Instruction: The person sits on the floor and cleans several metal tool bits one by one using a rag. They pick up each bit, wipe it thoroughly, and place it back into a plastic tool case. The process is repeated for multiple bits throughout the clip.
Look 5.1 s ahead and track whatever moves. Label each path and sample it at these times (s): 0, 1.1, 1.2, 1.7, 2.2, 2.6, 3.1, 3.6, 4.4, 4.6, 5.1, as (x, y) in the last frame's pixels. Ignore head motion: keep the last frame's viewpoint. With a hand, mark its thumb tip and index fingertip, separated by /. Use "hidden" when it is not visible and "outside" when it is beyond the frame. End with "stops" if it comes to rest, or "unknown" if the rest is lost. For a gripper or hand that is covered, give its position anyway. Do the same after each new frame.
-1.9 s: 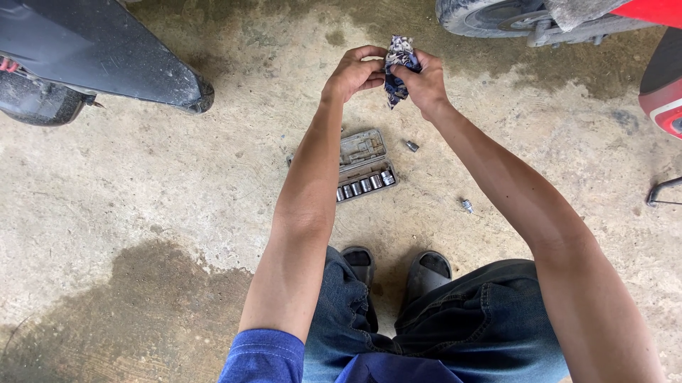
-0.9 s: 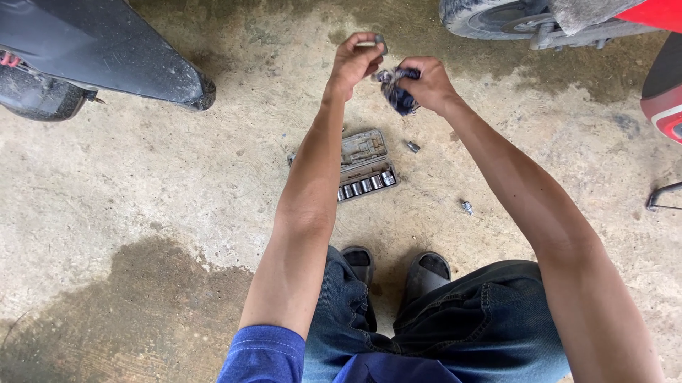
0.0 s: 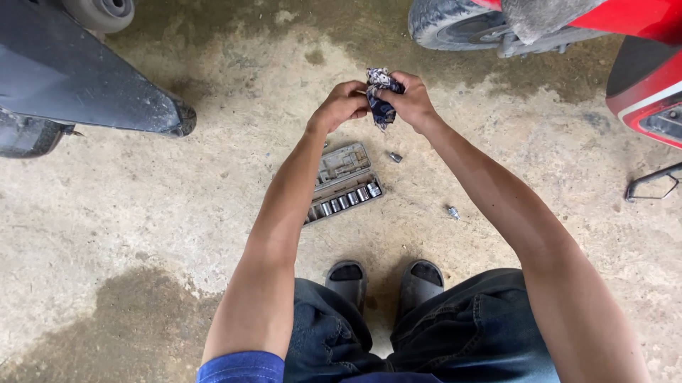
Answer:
blue and white patterned rag: (382, 97) (392, 120) (393, 118) (398, 115) (387, 119) (402, 115) (394, 126) (388, 117) (401, 114) (397, 105) (401, 114)
metal socket bit: hidden hidden hidden (384, 117) hidden hidden hidden hidden (372, 103) (376, 107) (386, 117)
left hand: (372, 100)/(374, 90) (383, 127)/(382, 116) (384, 124)/(383, 114) (384, 115)/(383, 108) (382, 106)/(381, 104) (390, 122)/(384, 115) (389, 132)/(384, 118) (380, 113)/(378, 110) (376, 100)/(373, 95) (389, 119)/(385, 103) (387, 129)/(390, 112)
right hand: (375, 91)/(376, 86) (389, 121)/(402, 96) (387, 118)/(404, 95) (395, 111)/(408, 96) (381, 114)/(395, 103) (396, 118)/(399, 106) (386, 121)/(390, 111) (385, 122)/(388, 109) (399, 110)/(415, 97) (396, 107)/(403, 90) (394, 113)/(400, 103)

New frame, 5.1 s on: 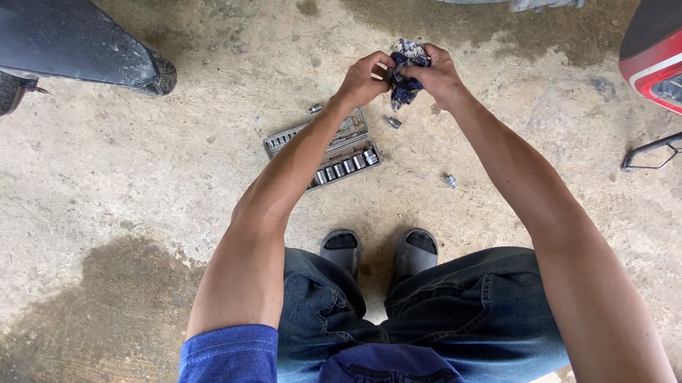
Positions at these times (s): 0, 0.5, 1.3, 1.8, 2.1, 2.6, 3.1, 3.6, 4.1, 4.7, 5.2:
blue and white patterned rag: (407, 72) (398, 93) (403, 75) (396, 90) (401, 66) (399, 67) (393, 65) (391, 80) (396, 95) stops
metal socket bit: (390, 76) (390, 73) (391, 69) (387, 70) (386, 70) (380, 68) (374, 66) hidden hidden hidden hidden
left hand: (390, 89)/(394, 70) (389, 91)/(392, 70) (387, 73)/(381, 69) (386, 95)/(381, 82) (388, 82)/(390, 66) (391, 81)/(389, 73) (373, 61)/(372, 61) (383, 77)/(384, 70) (387, 91)/(389, 81) (389, 83)/(387, 83) (386, 87)/(383, 86)
right hand: (399, 71)/(406, 59) (387, 83)/(391, 78) (399, 63)/(401, 54) (389, 85)/(402, 66) (400, 67)/(400, 52) (394, 69)/(397, 53) (388, 68)/(401, 54) (393, 81)/(388, 69) (390, 86)/(392, 82) (392, 75)/(394, 73) (394, 81)/(396, 78)

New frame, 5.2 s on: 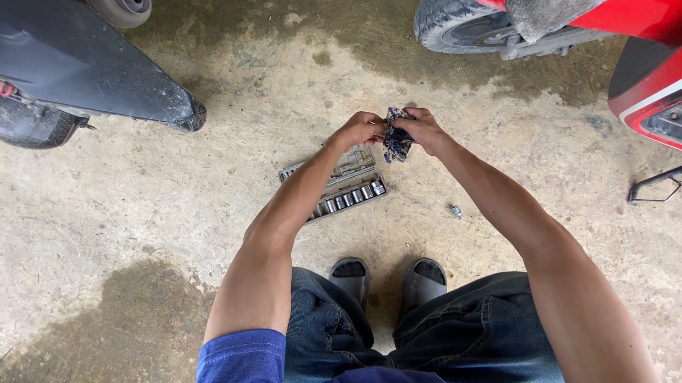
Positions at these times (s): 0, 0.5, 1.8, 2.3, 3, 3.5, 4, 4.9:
blue and white patterned rag: (397, 134) (395, 131) (394, 120) (406, 112) (390, 122) (394, 126) (396, 128) (395, 132)
left hand: (389, 126)/(387, 125) (389, 130)/(385, 120) (387, 116)/(387, 113) (389, 115)/(390, 107) (382, 110)/(383, 103) (389, 118)/(387, 112) (389, 120)/(387, 114) (390, 136)/(388, 120)
right hand: (397, 121)/(398, 119) (397, 117)/(398, 115) (390, 116)/(392, 109) (409, 105)/(427, 95) (390, 108)/(389, 107) (394, 115)/(395, 112) stops

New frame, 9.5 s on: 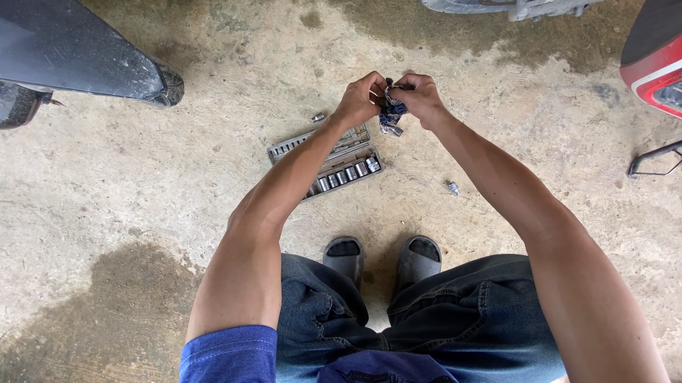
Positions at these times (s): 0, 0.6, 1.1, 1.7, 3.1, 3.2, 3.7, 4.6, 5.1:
metal socket bit: hidden hidden (384, 109) (382, 90) stops
left hand: (380, 110)/(391, 90) (384, 110)/(385, 95) (379, 116)/(386, 104) (386, 97)/(380, 85) stops
right hand: (391, 89)/(393, 87) (386, 97)/(393, 94) (393, 106)/(396, 97) (392, 98)/(395, 95) (391, 90)/(393, 88) (390, 93)/(391, 90) (387, 95)/(389, 92) (391, 91)/(392, 89) (392, 90)/(393, 90)

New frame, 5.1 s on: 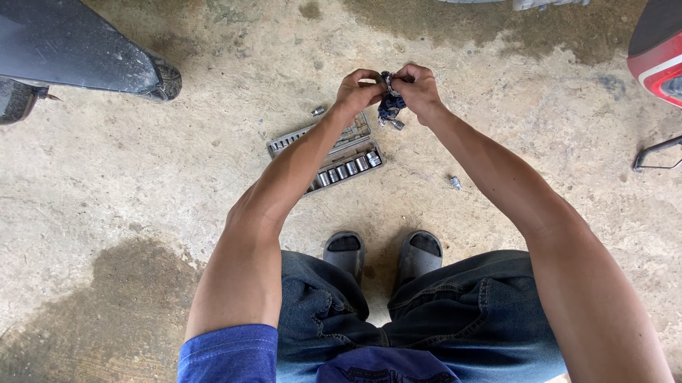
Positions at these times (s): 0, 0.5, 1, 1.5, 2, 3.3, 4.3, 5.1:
blue and white patterned rag: (391, 101) (389, 103) (393, 99) (392, 88) (388, 93) (396, 119) (414, 140) (414, 140)
metal socket bit: (382, 81) (380, 79) (379, 78) (377, 78) (380, 71) (366, 56) (297, 149) (317, 179)
left hand: (388, 88)/(382, 77) (383, 84)/(381, 72) (385, 103)/(386, 86) (381, 87)/(380, 69) (382, 83)/(380, 70) (369, 68)/(364, 61) (306, 155)/(290, 138) (316, 187)/(312, 174)
right hand: (392, 83)/(393, 83) (388, 86)/(389, 85) (389, 83)/(391, 79) (399, 70)/(399, 71) (387, 78)/(388, 75) (391, 113)/(388, 111) (302, 148)/(297, 137) (324, 188)/(317, 174)

